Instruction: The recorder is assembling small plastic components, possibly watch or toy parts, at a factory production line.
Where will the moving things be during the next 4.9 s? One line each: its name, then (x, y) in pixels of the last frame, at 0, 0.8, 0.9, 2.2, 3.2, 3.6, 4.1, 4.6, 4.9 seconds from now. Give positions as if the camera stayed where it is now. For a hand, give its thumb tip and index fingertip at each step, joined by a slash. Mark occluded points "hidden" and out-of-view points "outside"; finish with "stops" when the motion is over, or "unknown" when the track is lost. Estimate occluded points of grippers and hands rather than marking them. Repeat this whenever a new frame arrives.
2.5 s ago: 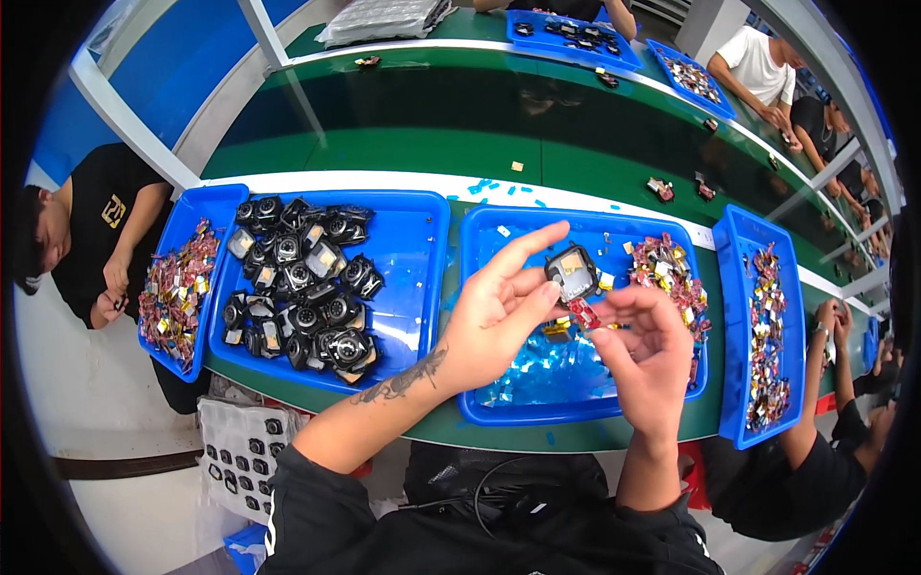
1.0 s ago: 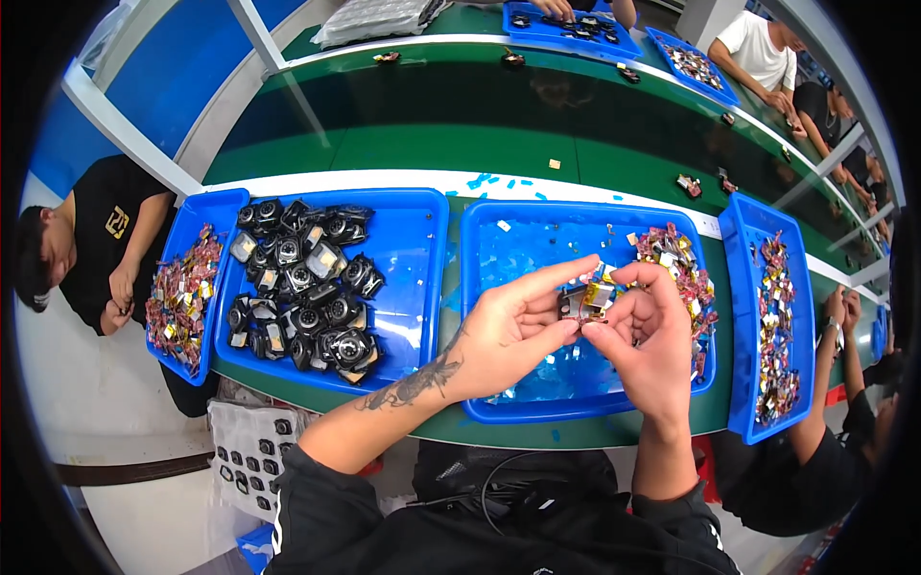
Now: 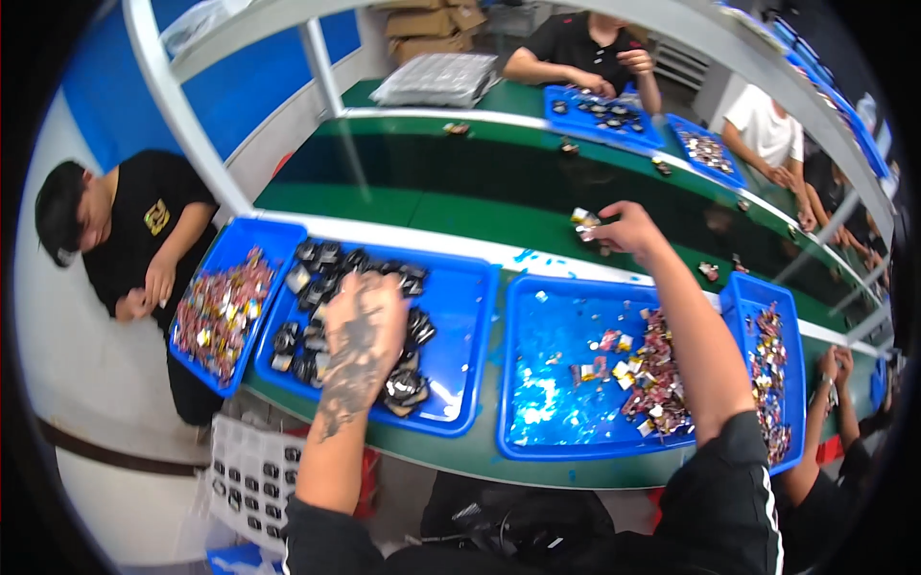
black watch case with wired circuit board: (587, 226) (651, 247) stops
black watch case: hidden (550, 289) (550, 292) (564, 313) (571, 333) (582, 345) (582, 339) (581, 335) (598, 335)
red circuit board with battery: (590, 372) (587, 371) (584, 372) (611, 377) (604, 368) (606, 391) (590, 386) (579, 379) (593, 381)
left hand: (408, 310)/(399, 285) (558, 284)/(558, 270) (560, 286)/(559, 272) (594, 368)/(594, 336) (593, 367)/(593, 354) (594, 378)/(600, 373) (577, 341)/(590, 322) (579, 338)/(583, 321) (589, 348)/(600, 319)
right hand: (588, 240)/(602, 218) (604, 381)/(604, 366) (599, 381)/(600, 366) (627, 364)/(620, 346) (612, 360)/(621, 359) (613, 382)/(609, 358) (607, 368)/(608, 353) (594, 361)/(600, 344) (606, 357)/(609, 345)

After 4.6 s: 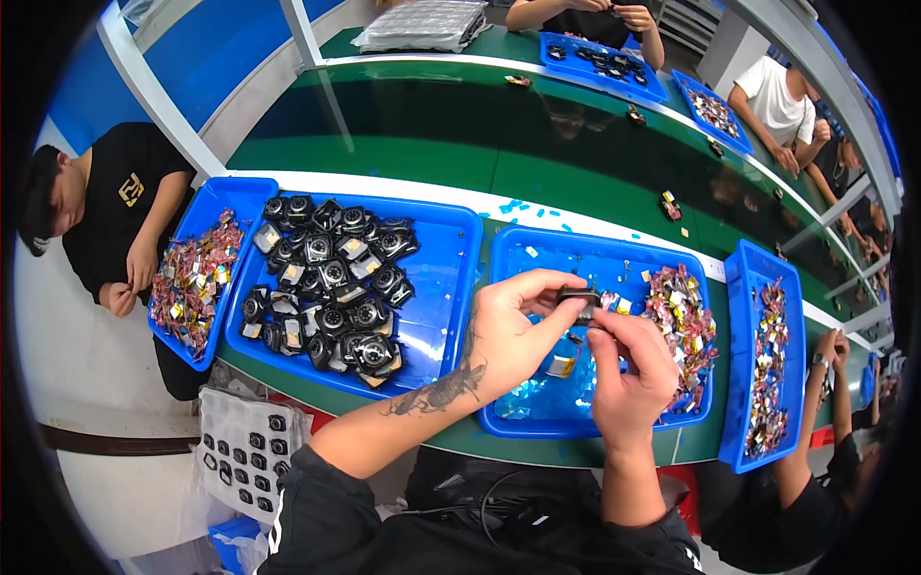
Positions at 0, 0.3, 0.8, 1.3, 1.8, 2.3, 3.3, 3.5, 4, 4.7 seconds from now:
black watch case: (578, 300) (597, 302) (607, 300) (610, 302) (608, 301) (607, 290) (608, 341) (604, 341) (603, 357) (606, 332)
red circuit board with battery: (573, 345) (585, 348) (600, 349) (603, 352) (600, 349) (605, 332) (607, 375) (610, 371) (619, 384) (612, 350)
left hand: (576, 304)/(580, 284) (587, 316)/(600, 283) (587, 329)/(604, 289) (583, 332)/(600, 293) (583, 331)/(598, 291) (581, 316)/(592, 268) (584, 375)/(604, 357) (582, 368)/(602, 354) (593, 381)/(603, 367) (588, 363)/(609, 327)
right hand: (593, 331)/(600, 312) (606, 328)/(610, 315) (607, 319)/(612, 312) (604, 320)/(609, 313) (598, 320)/(606, 314) (609, 336)/(625, 313) (614, 379)/(605, 365) (615, 379)/(613, 365) (623, 379)/(621, 374) (607, 357)/(630, 343)

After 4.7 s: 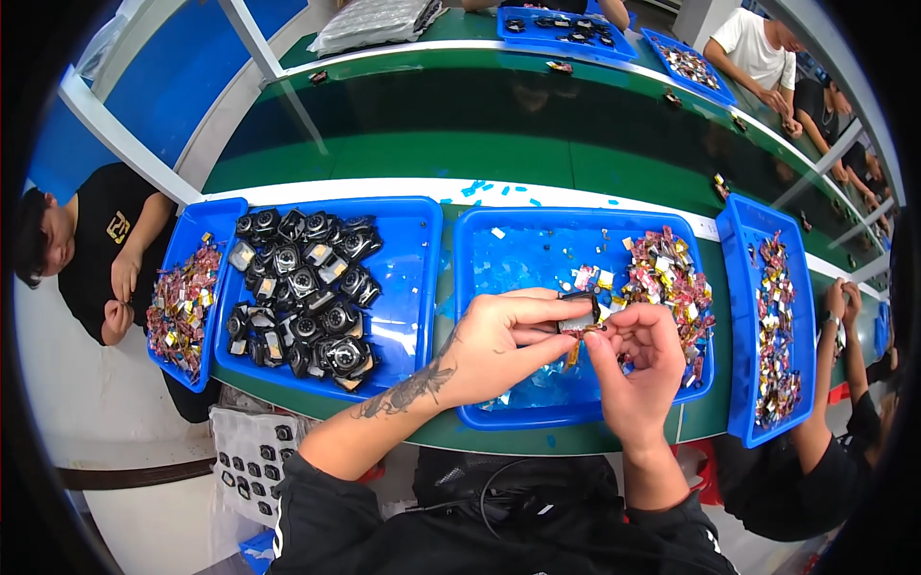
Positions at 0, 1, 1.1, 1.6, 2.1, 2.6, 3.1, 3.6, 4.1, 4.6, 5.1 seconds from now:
black watch case: (577, 312) (566, 151) (566, 151) (602, 156) stops
red circuit board with battery: (584, 332) (561, 147) (560, 147) (596, 152) stops
black watch case: (360, 241) (360, 241) (360, 241) (355, 239) (384, 230) (508, 230) (523, 259) (544, 294) (517, 278) (544, 273) (562, 272)
red circuit board with battery: hidden hidden hidden hidden (590, 281) (585, 283) (583, 288) (594, 322) (585, 287) (552, 320) (558, 316)
right hand: (588, 338)/(611, 320) (573, 154)/(584, 138) (574, 155)/(588, 136) (403, 219)/(381, 204) (400, 241)/(402, 232) (595, 282)/(600, 273) (576, 305)/(580, 282) (599, 312)/(594, 316) (586, 301)/(584, 285) (579, 293)/(576, 276) (574, 293)/(578, 285)

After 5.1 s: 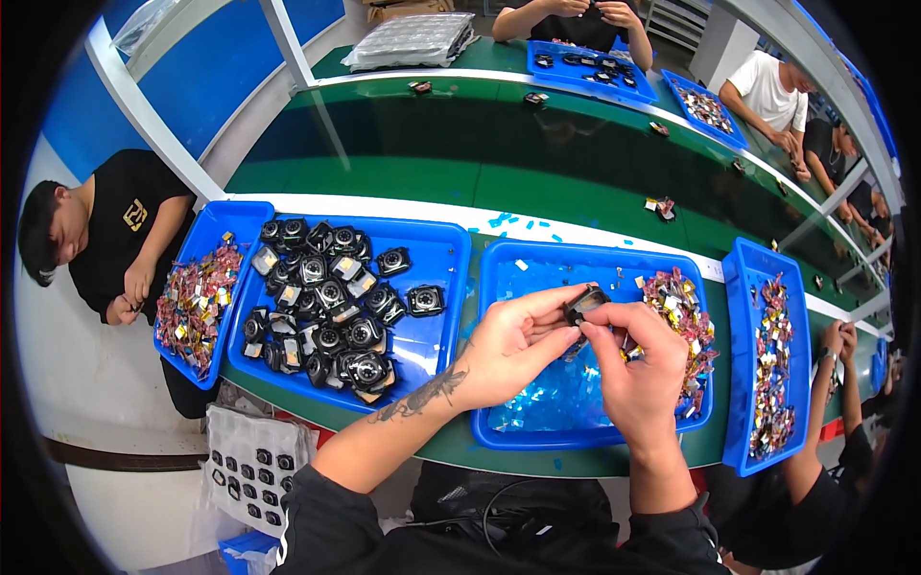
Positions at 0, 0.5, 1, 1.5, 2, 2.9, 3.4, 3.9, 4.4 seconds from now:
black watch case: (586, 305) (590, 307) (600, 306) (616, 319) (578, 303) (596, 319) (593, 320) (598, 319) (582, 291)
red circuit board with battery: (576, 345) (577, 351) (579, 353) (581, 362) (589, 330) (608, 353) (603, 330) (607, 316) (573, 297)
left hand: (573, 338)/(588, 289) (574, 339)/(592, 289) (572, 339)/(591, 293) (571, 344)/(591, 301) (565, 311)/(580, 266) (574, 357)/(593, 332) (582, 345)/(589, 337) (581, 345)/(593, 287) (541, 314)/(536, 257)
right hand: (592, 325)/(597, 318) (590, 329)/(595, 321) (590, 328)/(595, 322) (596, 335)/(614, 337) (586, 344)/(601, 327) (615, 348)/(621, 342) (609, 341)/(615, 337) (594, 342)/(623, 315) (596, 288)/(608, 244)

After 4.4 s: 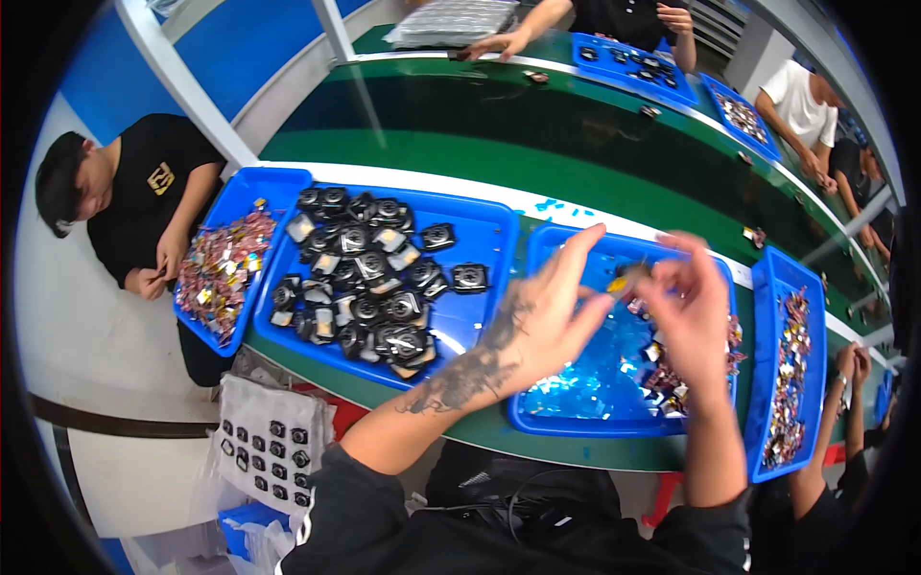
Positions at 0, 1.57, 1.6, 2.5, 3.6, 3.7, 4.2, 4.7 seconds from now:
black watch case: (633, 279) (699, 207) stops
red circuit board with battery: (626, 283) (697, 202) stops
black watch case: (469, 277) (607, 292) (608, 291) (587, 274) (629, 283) (633, 285) (639, 290) (640, 282)
red circuit board with battery: hidden (664, 337) (665, 335) (658, 312) (629, 312) (630, 316) (636, 324) (646, 316)
left hand: (586, 299)/(585, 242) (621, 352)/(623, 335) (621, 352)/(623, 335) (610, 313)/(611, 301) (609, 303)/(625, 270) (612, 307)/(629, 274) (615, 319)/(634, 284) (610, 304)/(619, 265)
right hand: (638, 279)/(653, 237) (642, 345)/(646, 325) (643, 342)/(647, 324) (630, 317)/(627, 299) (631, 309)/(635, 294) (634, 311)/(640, 301) (630, 310)/(638, 308) (606, 343)/(640, 316)

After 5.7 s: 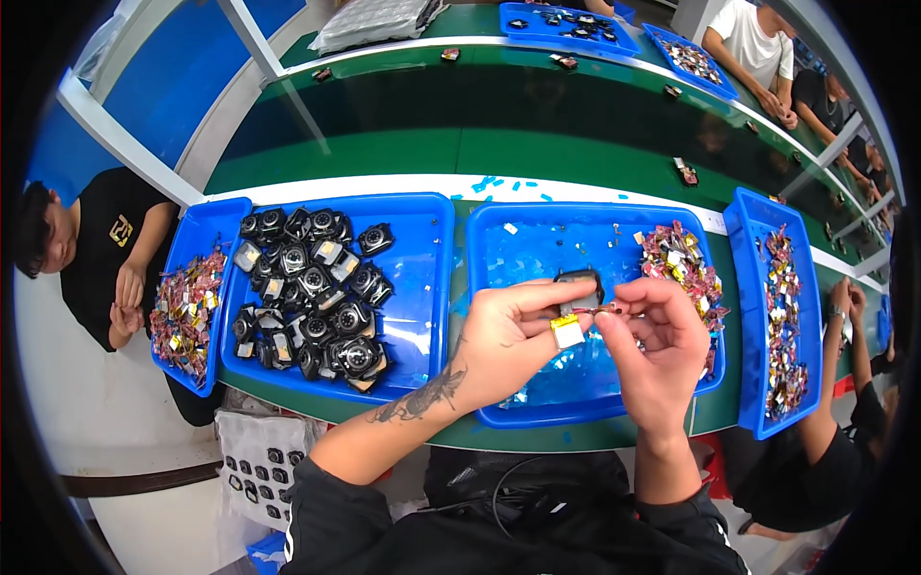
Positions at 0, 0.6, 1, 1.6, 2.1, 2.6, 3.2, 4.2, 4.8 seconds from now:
black watch case: (578, 287) (586, 288) (567, 133) (642, 162) stops
red circuit board with battery: (587, 318) (586, 309) (561, 127) (640, 157) stops
black watch case: (374, 239) (374, 239) (382, 232) (394, 222) (521, 227) (511, 231) (525, 236) (563, 283) (543, 270)
red circuit board with battery: hidden hidden hidden hidden (655, 253) (683, 260) (686, 283) (608, 334) (606, 310)
left hand: (579, 326)/(590, 290) (570, 316)/(584, 259) (401, 247)/(400, 212) (401, 220)/(384, 212) (523, 219)/(529, 195) (536, 248)/(550, 231) (564, 281)/(573, 249) (582, 334)/(590, 318) (572, 311)/(571, 290)
right hand: (597, 322)/(619, 295) (582, 310)/(606, 261) (585, 154)/(591, 134) (641, 172)/(645, 170) (657, 270)/(661, 261) (684, 270)/(691, 269) (681, 277)/(687, 272) (607, 324)/(609, 322) (592, 313)/(591, 284)

